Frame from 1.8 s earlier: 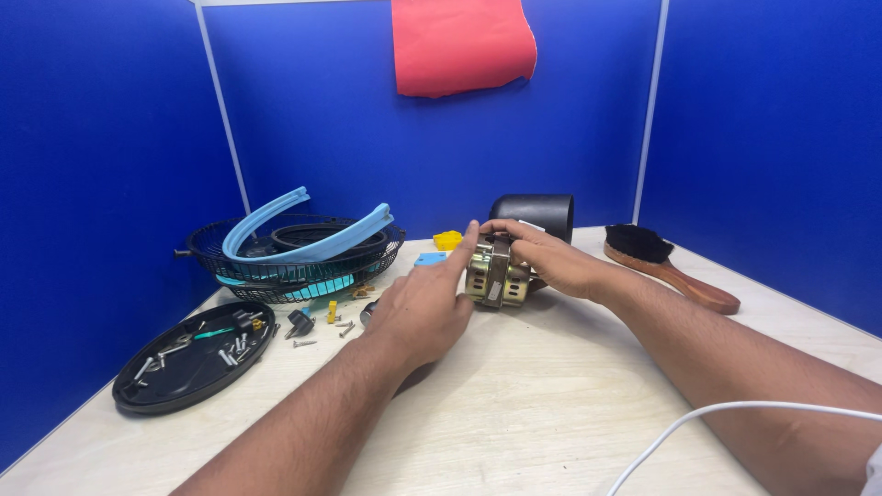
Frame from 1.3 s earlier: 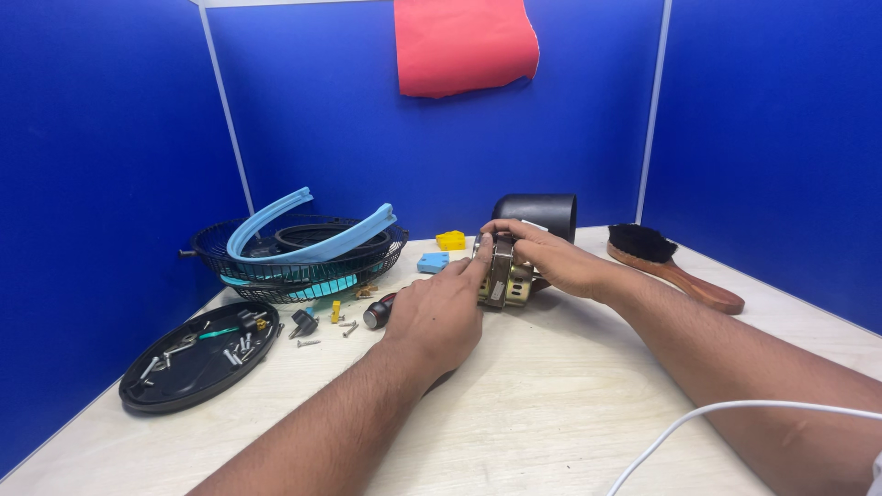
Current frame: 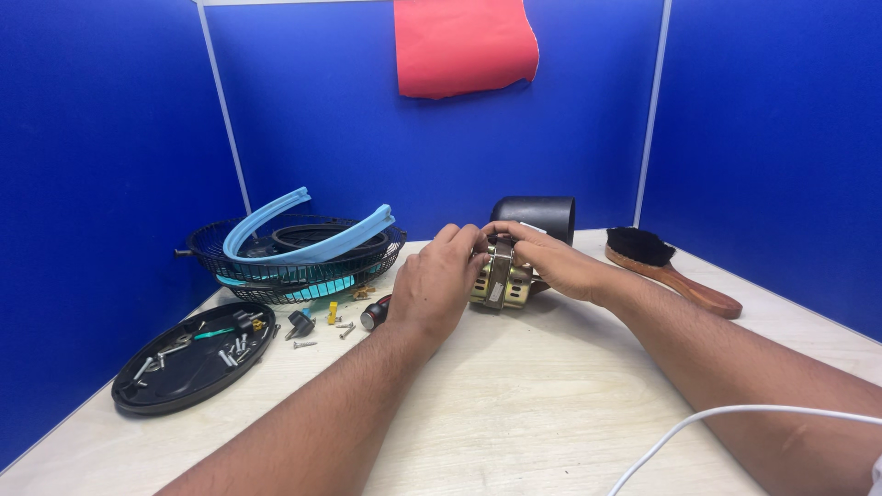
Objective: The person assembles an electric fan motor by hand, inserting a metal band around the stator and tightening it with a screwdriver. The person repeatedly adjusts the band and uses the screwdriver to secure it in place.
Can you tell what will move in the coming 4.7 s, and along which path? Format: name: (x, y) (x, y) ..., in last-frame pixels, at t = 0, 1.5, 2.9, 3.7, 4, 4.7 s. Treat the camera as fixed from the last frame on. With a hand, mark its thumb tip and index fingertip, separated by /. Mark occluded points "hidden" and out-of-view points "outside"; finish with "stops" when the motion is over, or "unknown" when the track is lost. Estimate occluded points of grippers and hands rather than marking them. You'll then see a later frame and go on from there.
left hand: (485, 256)/(477, 249) (485, 244)/(482, 226) (487, 244)/(484, 231) (480, 252)/(481, 233) (554, 287)/(540, 285) (716, 459)/(681, 433)
right hand: (517, 253)/(486, 232) (514, 249)/(488, 225) (515, 251)/(488, 226) (514, 256)/(485, 228) (499, 271)/(481, 233) (516, 264)/(484, 233)

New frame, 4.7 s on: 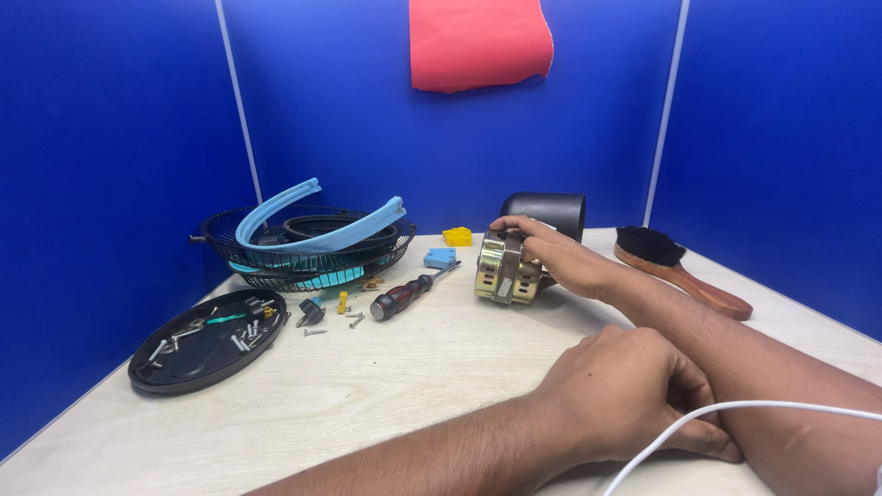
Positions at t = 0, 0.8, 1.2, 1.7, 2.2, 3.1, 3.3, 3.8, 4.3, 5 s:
long silver bolt: hidden hidden hidden hidden (515, 254) (532, 251) (556, 237) (481, 270) (329, 333) hidden
left hand: (726, 458)/(690, 432) (382, 340)/(377, 330) (360, 269)/(363, 272) (444, 278)/(438, 250) (498, 274)/(486, 256) (500, 277)/(492, 256) (491, 252)/(484, 239) (474, 282)/(479, 269) (325, 350)/(330, 325) (424, 298)/(409, 269)
right hand: (527, 259)/(495, 228) (526, 258)/(495, 226) (521, 255)/(491, 224) (536, 266)/(503, 230) (525, 268)/(548, 257) (544, 256)/(542, 255) (564, 237)/(566, 239) (482, 268)/(504, 253) (529, 255)/(518, 213) (519, 298)/(517, 232)

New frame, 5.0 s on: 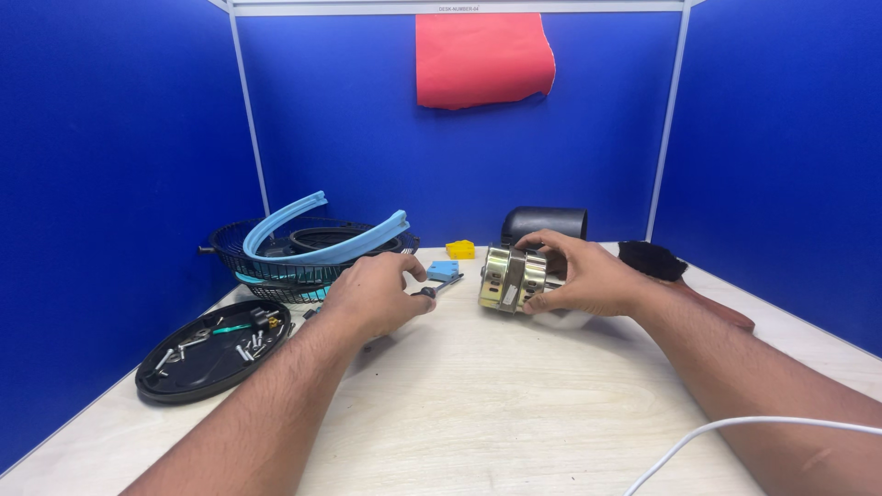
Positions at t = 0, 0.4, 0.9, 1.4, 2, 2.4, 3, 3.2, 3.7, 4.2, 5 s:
brass-colored fan motor: (515, 281) (521, 278) (529, 285) (539, 272) (545, 266) (543, 272) stops
red and black screwdriver: (426, 293) (419, 299) (422, 256) (446, 263) (445, 252) (457, 256) (460, 259) (463, 266) (470, 277) stops
left hand: (430, 311)/(416, 282) (414, 329)/(417, 295) (410, 267)/(428, 264) (443, 267)/(447, 246) (449, 262)/(450, 247) (460, 259)/(465, 254) (466, 265)/(464, 259) (469, 270)/(459, 263) (471, 280)/(464, 301) (478, 288)/(464, 295) (462, 281)/(453, 302)
right hand: (524, 312)/(523, 246) (524, 259)/(550, 250) (537, 274)/(559, 250) (519, 279)/(558, 249) (529, 274)/(561, 238) (532, 282)/(557, 242) (532, 283)/(559, 244) (528, 280)/(560, 246) stops

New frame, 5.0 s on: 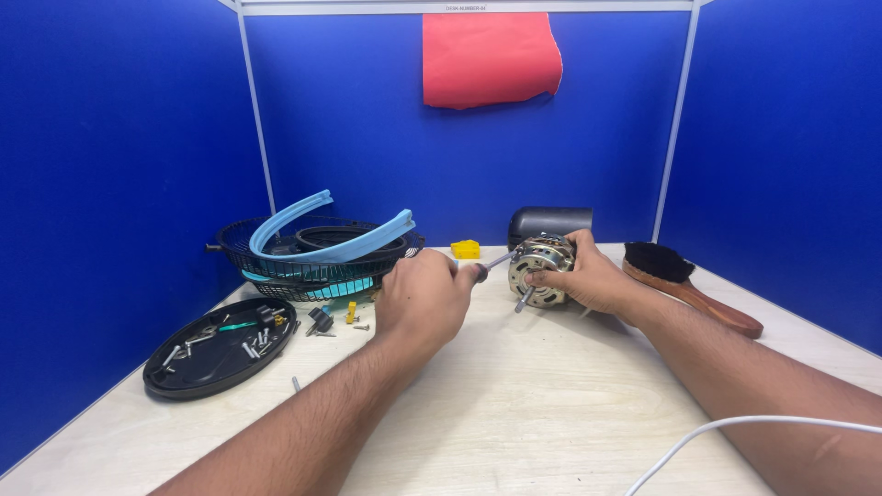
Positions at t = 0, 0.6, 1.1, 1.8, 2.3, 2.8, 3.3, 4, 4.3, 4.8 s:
red and black screwdriver: (473, 274) (465, 271) (462, 272) (461, 277) (463, 277) (463, 278) (460, 274) (465, 276) (423, 279) (442, 283)
left hand: (466, 280)/(456, 300) (458, 274)/(442, 293) (454, 270)/(438, 294) (464, 290)/(446, 264) (462, 290)/(445, 268) (468, 290)/(449, 272) (464, 285)/(445, 277) (466, 273)/(447, 301) (413, 285)/(409, 275) (446, 293)/(435, 263)
right hand: (527, 278)/(563, 245) (525, 278)/(562, 245) (522, 279)/(560, 245) (523, 279)/(561, 246) (524, 280)/(562, 246) (526, 279)/(564, 247) (525, 279)/(563, 247) (526, 281)/(558, 245) (542, 287)/(547, 238) (528, 293)/(533, 236)

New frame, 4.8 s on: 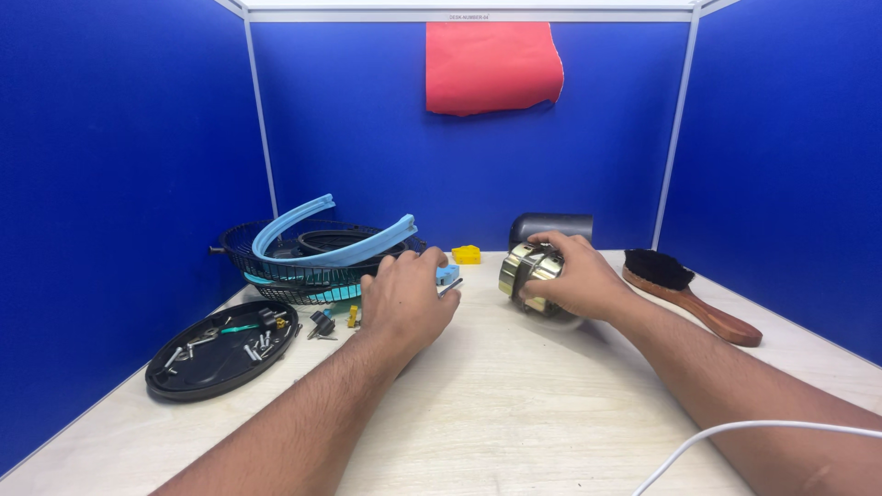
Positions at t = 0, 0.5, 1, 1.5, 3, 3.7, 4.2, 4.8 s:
brass-colored fan motor: (535, 280) (516, 293) stops
red and black screwdriver: (444, 289) (395, 326) stops
left hand: (447, 299)/(437, 269) (502, 298)/(508, 265) (494, 302)/(508, 263) (490, 301)/(507, 270) (476, 308)/(505, 261) (468, 302)/(506, 250) (471, 309)/(498, 259) (475, 311)/(497, 263)
right hand: (529, 299)/(534, 243) (526, 309)/(497, 257) stops

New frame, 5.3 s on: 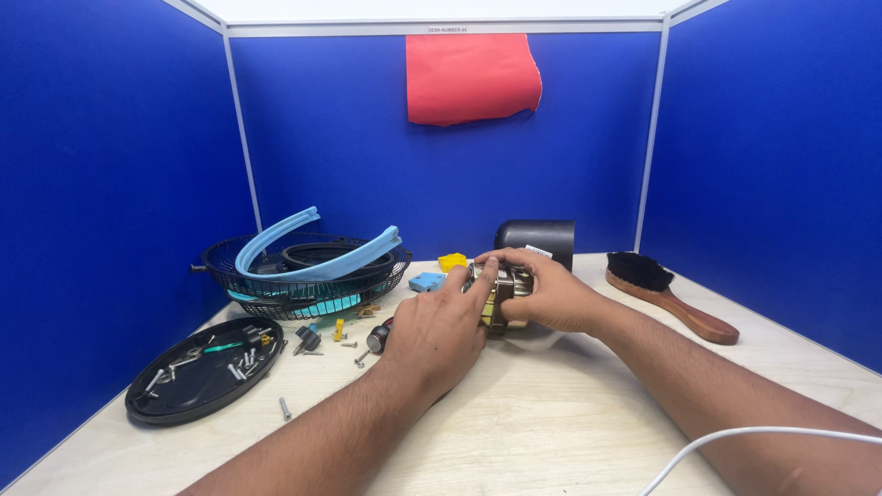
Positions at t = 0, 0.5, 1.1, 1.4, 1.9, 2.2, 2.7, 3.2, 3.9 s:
left hand: (471, 328)/(485, 263) (470, 317)/(478, 276) (477, 324)/(485, 283) (485, 326)/(487, 282) (485, 330)/(485, 292) (481, 328)/(481, 277) (476, 319)/(481, 275) (479, 324)/(486, 288) (466, 320)/(477, 265)
right hand: (504, 314)/(480, 262) (500, 313)/(481, 265) (500, 315)/(478, 266) (500, 316)/(478, 266) (499, 314)/(479, 266) (502, 316)/(482, 268) (516, 280)/(482, 264) stops

